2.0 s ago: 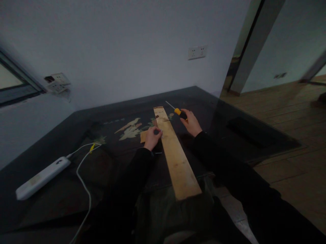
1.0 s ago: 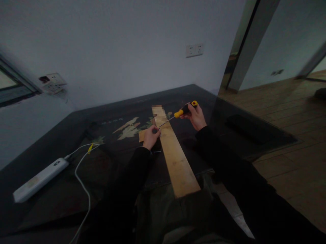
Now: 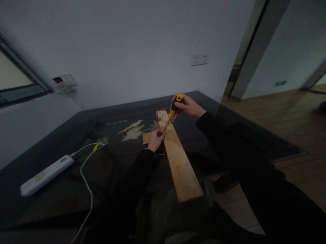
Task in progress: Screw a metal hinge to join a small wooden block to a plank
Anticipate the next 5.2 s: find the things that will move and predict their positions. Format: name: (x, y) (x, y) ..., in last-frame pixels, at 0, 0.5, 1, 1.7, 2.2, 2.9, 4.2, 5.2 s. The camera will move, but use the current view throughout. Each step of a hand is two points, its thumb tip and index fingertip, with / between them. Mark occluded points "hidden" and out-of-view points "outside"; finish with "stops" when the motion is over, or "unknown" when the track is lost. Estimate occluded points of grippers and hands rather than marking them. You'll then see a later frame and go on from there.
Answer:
yellow and black screwdriver: (172, 115) (163, 114) (166, 114) stops
right hand: (173, 104)/(173, 102) (156, 105)/(162, 101) (163, 105)/(159, 98) (161, 101)/(162, 99) (163, 102)/(161, 97) (159, 100)/(162, 99) (160, 103)/(159, 100) (160, 103)/(159, 101)

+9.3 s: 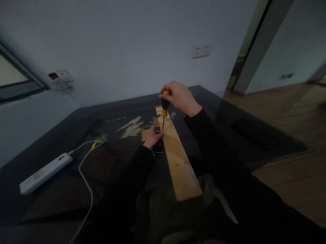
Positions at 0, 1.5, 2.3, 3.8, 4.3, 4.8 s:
right hand: (161, 95)/(160, 93) (163, 99)/(158, 97) (162, 95)/(164, 97) (166, 100)/(163, 100) (164, 99)/(165, 99) (166, 101)/(163, 99)

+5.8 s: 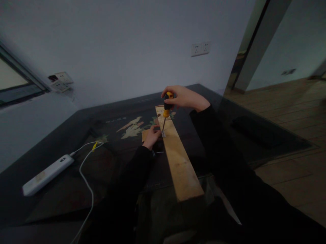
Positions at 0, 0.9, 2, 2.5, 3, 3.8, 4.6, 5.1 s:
yellow and black screwdriver: (166, 113) (166, 112) (166, 112) (165, 112) (165, 113) (183, 109) (186, 113) (184, 114)
left hand: (162, 132)/(160, 127) (164, 133)/(161, 127) (163, 133)/(161, 127) (163, 132)/(162, 127) (163, 133)/(162, 127) (163, 132)/(162, 127) (159, 154)/(159, 150) (157, 147)/(156, 148)
right hand: (166, 102)/(161, 99) (164, 102)/(164, 99) (159, 100)/(165, 97) (160, 103)/(162, 97) (159, 103)/(161, 99) (192, 105)/(197, 104) (193, 110)/(195, 110) (192, 111)/(194, 111)

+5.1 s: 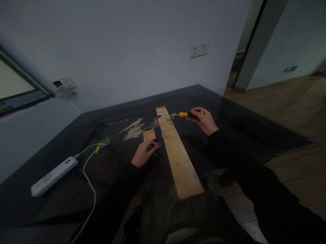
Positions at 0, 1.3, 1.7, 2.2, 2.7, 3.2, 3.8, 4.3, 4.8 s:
yellow and black screwdriver: (183, 115) (184, 114) (189, 111) (187, 119) (183, 118) (165, 115) stops
small metal screw: (159, 144) (164, 131) (165, 132) (164, 133) stops
left hand: (158, 147)/(157, 148) (164, 133)/(164, 132) (165, 134)/(165, 133) (165, 135)/(165, 131) (166, 135)/(165, 131) (166, 134)/(164, 131) (160, 134)/(160, 131) (164, 135)/(161, 132) (164, 136)/(161, 133)
right hand: (191, 111)/(193, 111) (192, 110)/(194, 111) (199, 104)/(201, 105) (194, 108)/(197, 108) (187, 108)/(192, 105) (161, 109)/(162, 101) (160, 107)/(162, 102) (159, 106)/(161, 101) (161, 108)/(157, 100)

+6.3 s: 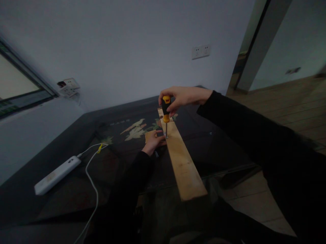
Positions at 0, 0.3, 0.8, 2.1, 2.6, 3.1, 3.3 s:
right hand: (163, 113)/(160, 107) (159, 109)/(164, 103) (162, 113)/(159, 106) (166, 108)/(162, 108) (160, 107)/(162, 105) (159, 105)/(165, 103) (162, 109)/(161, 105)

